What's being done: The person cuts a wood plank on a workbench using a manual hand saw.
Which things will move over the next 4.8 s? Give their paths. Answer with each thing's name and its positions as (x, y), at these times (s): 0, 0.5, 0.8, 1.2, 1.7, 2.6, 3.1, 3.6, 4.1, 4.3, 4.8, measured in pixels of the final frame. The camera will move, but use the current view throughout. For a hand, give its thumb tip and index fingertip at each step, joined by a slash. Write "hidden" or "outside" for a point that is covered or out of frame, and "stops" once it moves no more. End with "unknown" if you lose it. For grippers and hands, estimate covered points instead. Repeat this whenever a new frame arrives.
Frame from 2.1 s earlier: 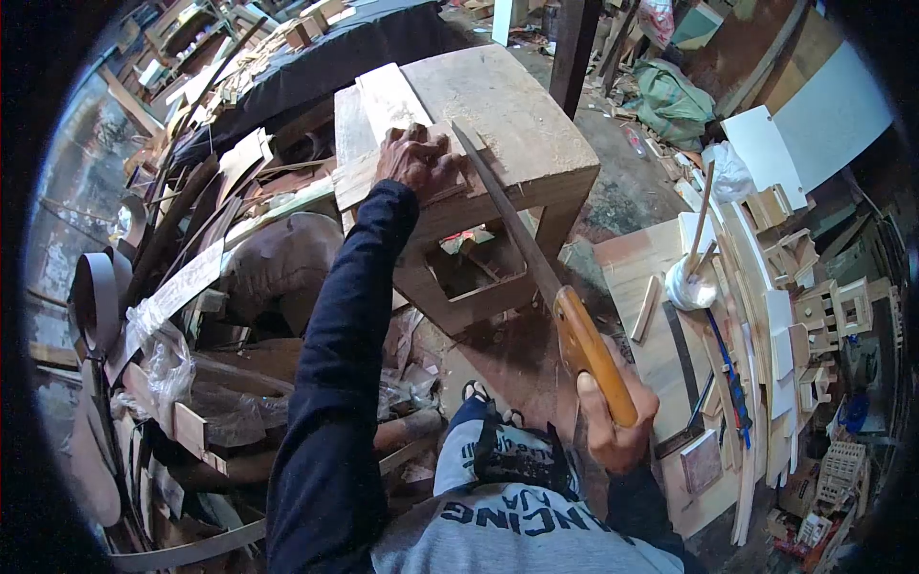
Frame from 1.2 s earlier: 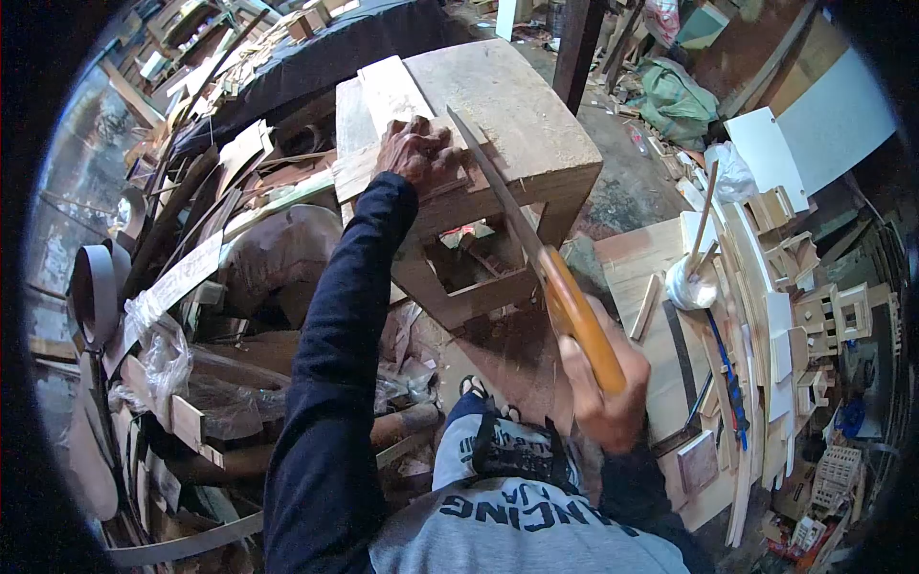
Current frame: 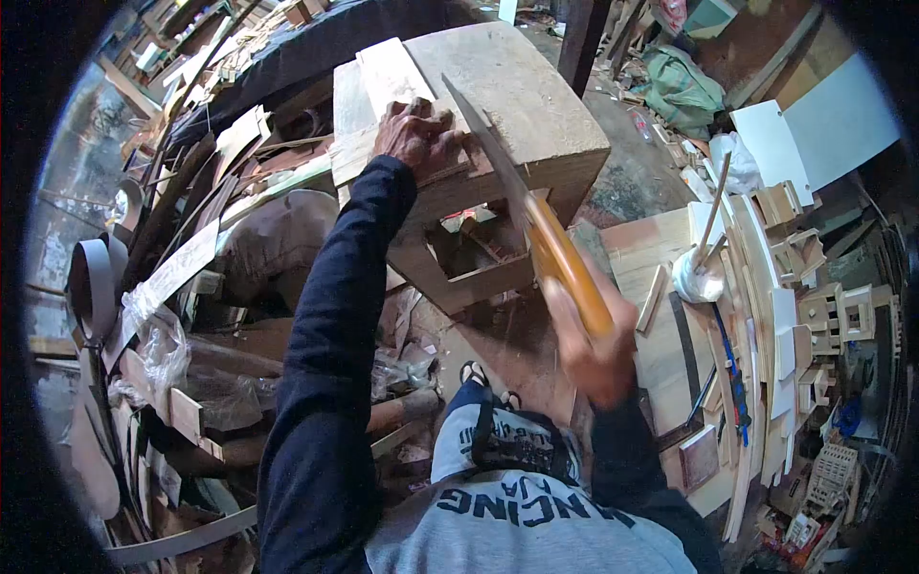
hand saw with orange wooden handle: (526, 205) (538, 238) (521, 211) (513, 201) (593, 254) (575, 252) (581, 237) (567, 236) (563, 241) (558, 231) (538, 222)
thin flat wood plank: (405, 141) (405, 142) (405, 139) (402, 139) (405, 115) (404, 126) (394, 125) (401, 133) (397, 118) (404, 125) (401, 135)
left hand: (455, 134)/(445, 117) (451, 131)/(442, 118) (451, 131)/(441, 114) (449, 130)/(442, 115) (442, 104)/(438, 105) (450, 119)/(420, 76) (436, 107)/(429, 73) (444, 122)/(443, 101) (432, 101)/(424, 78) (437, 105)/(426, 97) (451, 131)/(432, 103)
right hand: (559, 290)/(569, 245) (571, 327)/(584, 287) (550, 296)/(562, 257) (539, 289)/(553, 251) (606, 383)/(622, 360) (602, 383)/(612, 354) (614, 371)/(621, 348) (607, 375)/(620, 339) (589, 387)/(611, 357) (592, 361)/(610, 313) (575, 330)/(591, 289)

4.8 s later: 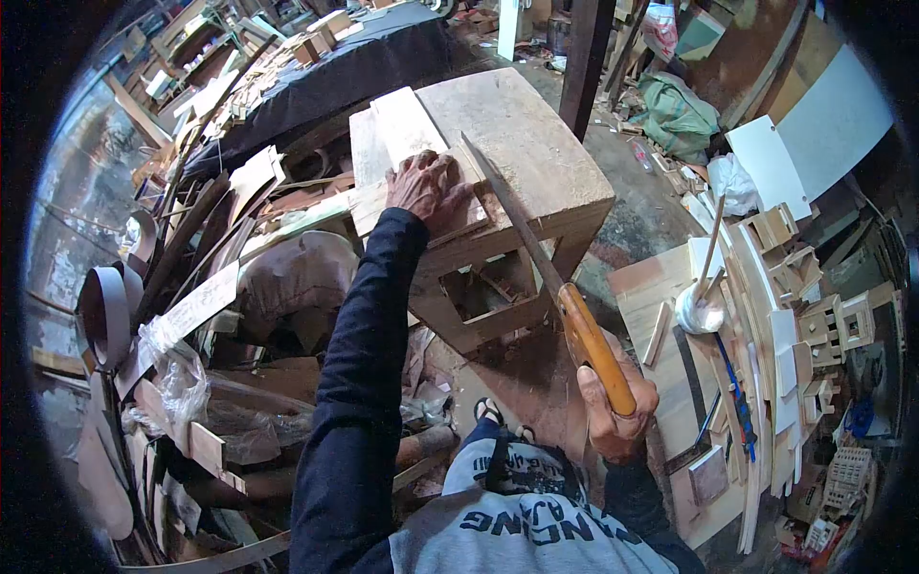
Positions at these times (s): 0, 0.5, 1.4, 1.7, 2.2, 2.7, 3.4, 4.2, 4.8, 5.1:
hand saw with orange wooden handle: (554, 280) (553, 282) (529, 245) (522, 233) (511, 219) (497, 200) (523, 240) (524, 242) (492, 182) (515, 217)
right hand: (589, 373)/(601, 336) (592, 377)/(599, 341) (567, 324)/(573, 290) (558, 307)/(561, 273) (535, 283)/(539, 248) (517, 258)/(524, 222) (557, 312)/(558, 276) (553, 312)/(561, 274) (508, 240)/(520, 208) (541, 285)/(549, 247)

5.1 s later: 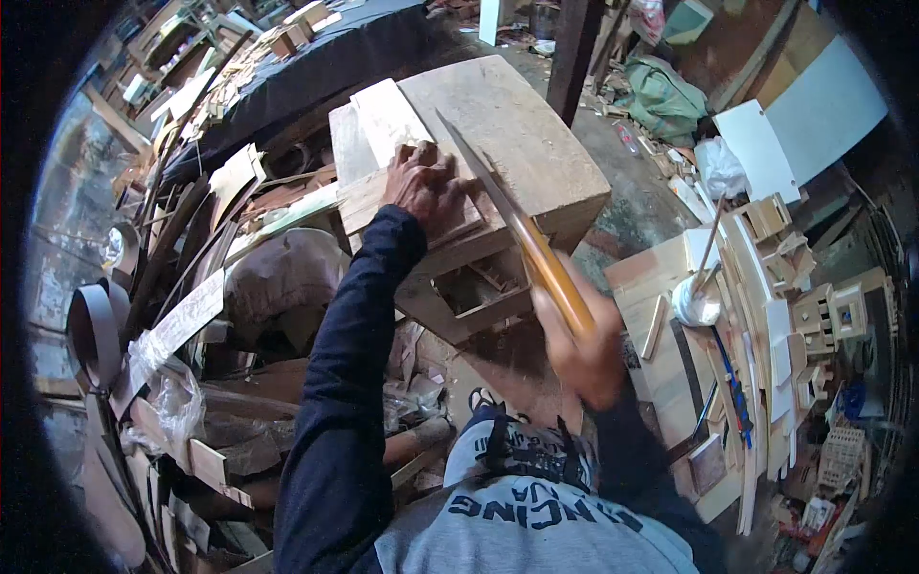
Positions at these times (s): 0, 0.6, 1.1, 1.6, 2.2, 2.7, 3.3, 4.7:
hand saw with orange wooden handle: (517, 224) (508, 208) (532, 244) (518, 231) (515, 218) (540, 268) (498, 204) (527, 264)
right hand: (545, 295)/(553, 255) (531, 273)/(540, 233) (567, 321)/(571, 276) (543, 302)/(551, 259) (544, 296)/(550, 255) (580, 355)/(590, 315) (526, 278)/(534, 240) (563, 346)/(577, 305)

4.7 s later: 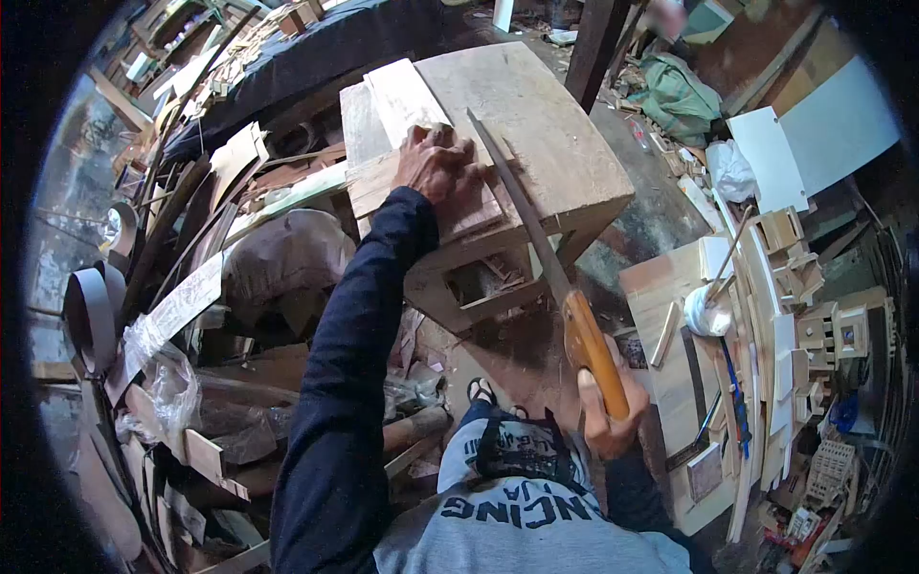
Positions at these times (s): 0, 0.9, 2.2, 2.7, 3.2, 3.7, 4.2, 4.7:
hand saw with orange wooden handle: (553, 270) (550, 254) (515, 162) (519, 170) (516, 165) (513, 160) (517, 163) (523, 175)
right hand: (584, 358)/(602, 315) (584, 353)/(596, 305) (535, 218)/(538, 208) (536, 240)/(548, 208) (536, 232)/(543, 199) (534, 232)/(539, 208) (536, 232)/(543, 205) (546, 253)/(548, 227)

